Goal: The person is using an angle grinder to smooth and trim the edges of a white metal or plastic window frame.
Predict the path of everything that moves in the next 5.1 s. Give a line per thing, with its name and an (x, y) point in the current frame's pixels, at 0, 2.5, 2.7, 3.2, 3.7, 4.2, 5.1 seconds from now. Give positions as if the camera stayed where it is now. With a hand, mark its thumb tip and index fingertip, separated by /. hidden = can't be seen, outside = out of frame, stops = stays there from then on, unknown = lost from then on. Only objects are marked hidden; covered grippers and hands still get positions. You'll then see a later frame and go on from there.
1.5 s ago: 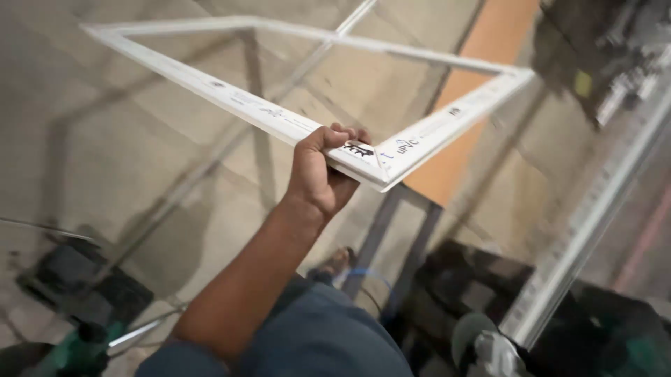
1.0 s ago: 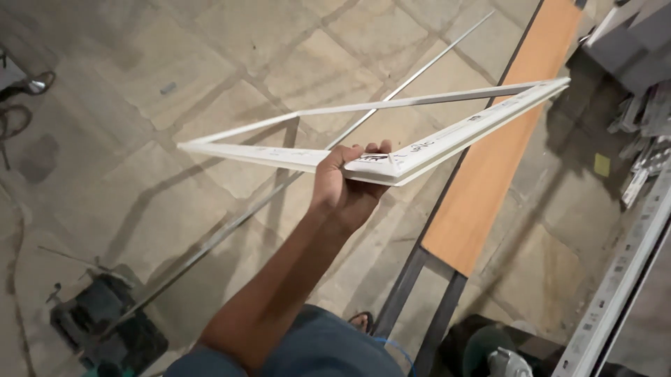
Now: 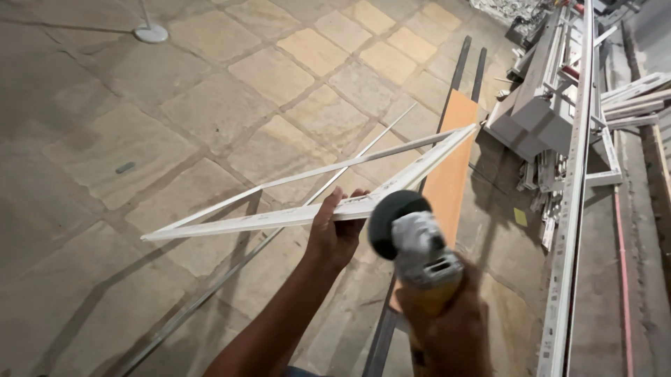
white rectangular window frame: (294, 217) outside outside (360, 77) (431, 151) (441, 253) (442, 266)
yellow angle grinder: (428, 274) hidden hidden hidden outside outside outside
left hand: (335, 190)/(346, 196) outside outside (373, 107)/(369, 108) (442, 181)/(438, 164) (462, 215)/(455, 182) (464, 237)/(459, 208)

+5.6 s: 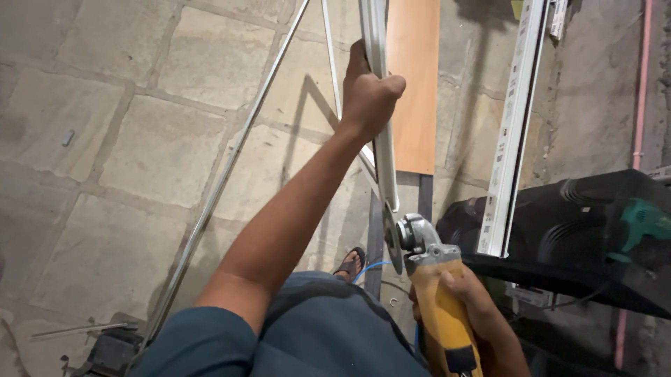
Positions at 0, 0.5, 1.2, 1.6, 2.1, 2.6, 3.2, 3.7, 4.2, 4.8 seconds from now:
white rectangular window frame: (382, 126) (376, 123) (378, 127) (381, 128) (382, 129) (383, 131) (386, 132) (387, 135) (389, 132) (395, 146)
yellow angle grinder: (436, 278) (436, 282) (432, 275) (432, 276) (433, 278) (434, 285) (436, 284) (441, 285) (459, 302) (444, 294)
left hand: (393, 80)/(377, 42) (386, 80)/(373, 45) (387, 86)/(376, 49) (389, 86)/(376, 46) (391, 89)/(378, 46) (394, 88)/(379, 45) (396, 89)/(382, 48) (397, 88)/(382, 46) (398, 84)/(385, 48) (408, 95)/(392, 53)
right hand: (446, 278)/(420, 273) (447, 285)/(419, 280) (441, 276)/(416, 272) (442, 276)/(416, 271) (443, 279)/(416, 274) (447, 285)/(420, 282) (448, 284)/(420, 282) (453, 284)/(426, 281) (471, 306)/(436, 298) (455, 295)/(425, 289)

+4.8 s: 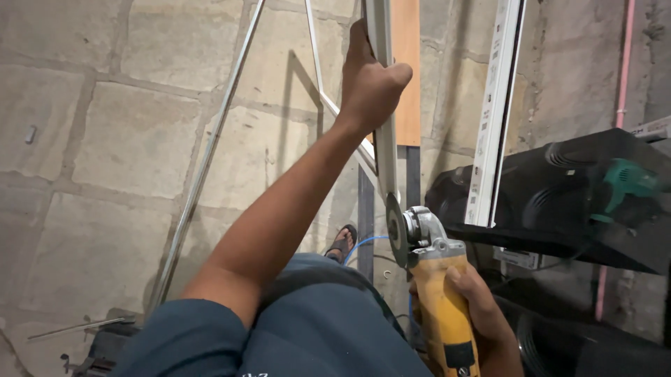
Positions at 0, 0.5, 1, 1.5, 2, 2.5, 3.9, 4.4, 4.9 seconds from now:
left hand: (398, 66)/(379, 19) (396, 66)/(378, 18) (389, 66)/(377, 24) (390, 67)/(377, 23) (389, 68)/(377, 28) (394, 72)/(380, 26) (404, 78)/(387, 34) stops

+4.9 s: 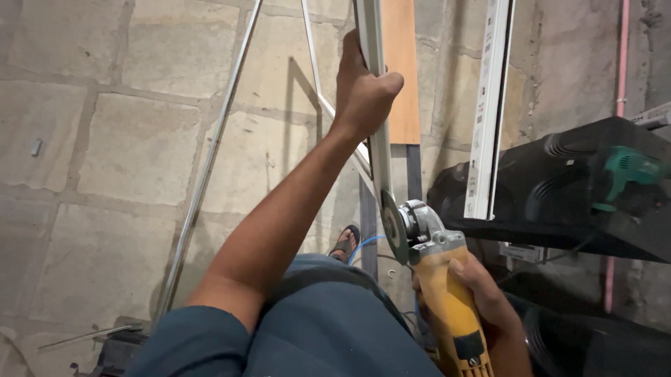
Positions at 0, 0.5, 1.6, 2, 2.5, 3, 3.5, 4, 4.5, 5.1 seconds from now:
white rectangular window frame: (380, 128) (379, 121) (277, 16) (116, 40) (204, 120) (255, 162) (257, 164) (251, 165) stops
yellow angle grinder: (440, 267) (439, 272) (472, 298) (501, 280) (484, 270) (467, 278) (455, 274) (453, 275) (473, 256) (468, 244)
left hand: (391, 75)/(374, 30) (388, 65)/(375, 24) (324, 36)/(295, 9) (181, 39)/(174, 45) (296, 128)/(283, 118) (323, 158)/(314, 154) (326, 161)/(318, 156) (321, 160)/(314, 155) stops
right hand: (455, 266)/(427, 260) (453, 271)/(423, 265) (453, 308)/(481, 267) (480, 286)/(494, 268) (458, 270)/(491, 254) (441, 275)/(480, 254) (431, 273)/(470, 249) (431, 276)/(466, 249) (449, 254)/(484, 242) (445, 238)/(480, 226)

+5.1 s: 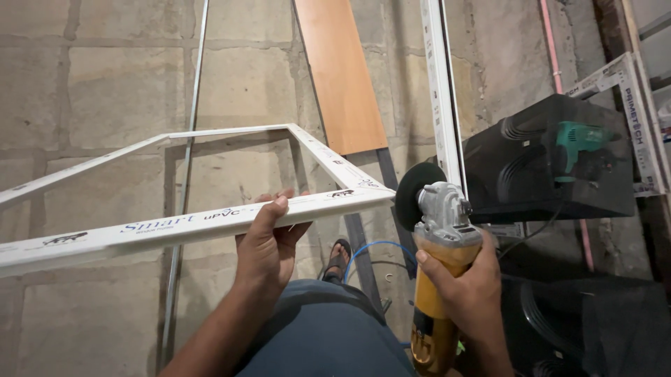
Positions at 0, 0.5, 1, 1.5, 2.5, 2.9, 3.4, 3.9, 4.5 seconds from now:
white rectangular window frame: (204, 222) (202, 225) (184, 217) (52, 50) (234, 261) (241, 265) (242, 266) (242, 268) (242, 276)
yellow angle grinder: (447, 253) (445, 254) (456, 253) (493, 262) (497, 319) (464, 325) (453, 316) (450, 314) (456, 321)
left hand: (281, 202)/(275, 196) (280, 203)/(274, 197) (261, 191)/(265, 186) (120, 27)/(117, 38) (283, 252)/(284, 238) (281, 259)/(277, 244) (282, 261)/(282, 247) (283, 262)/(281, 249) (282, 271)/(280, 256)
right hand: (422, 254)/(455, 231) (420, 254)/(456, 230) (431, 257)/(465, 235) (467, 262)/(493, 245) (516, 314)/(477, 315) (472, 313)/(445, 325) (458, 305)/(435, 318) (452, 304)/(433, 314) (461, 308)/(438, 319)

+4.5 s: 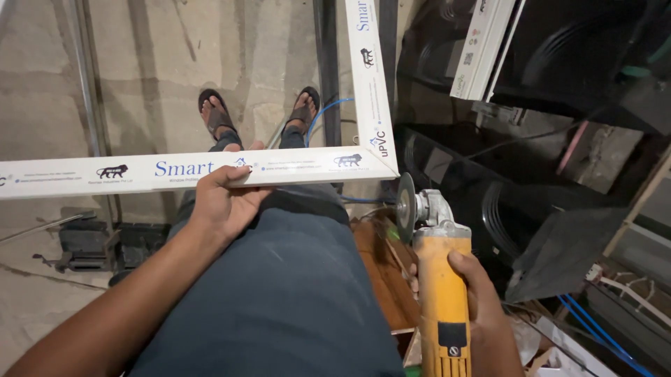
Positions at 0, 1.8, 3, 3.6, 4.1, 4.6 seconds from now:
yellow angle grinder: (442, 260) (383, 216) (367, 248) (344, 249) hidden hidden
right hand: (454, 252)/(421, 250) (335, 245)/(435, 164) (314, 268)/(418, 201) (286, 263)/(382, 207) unknown

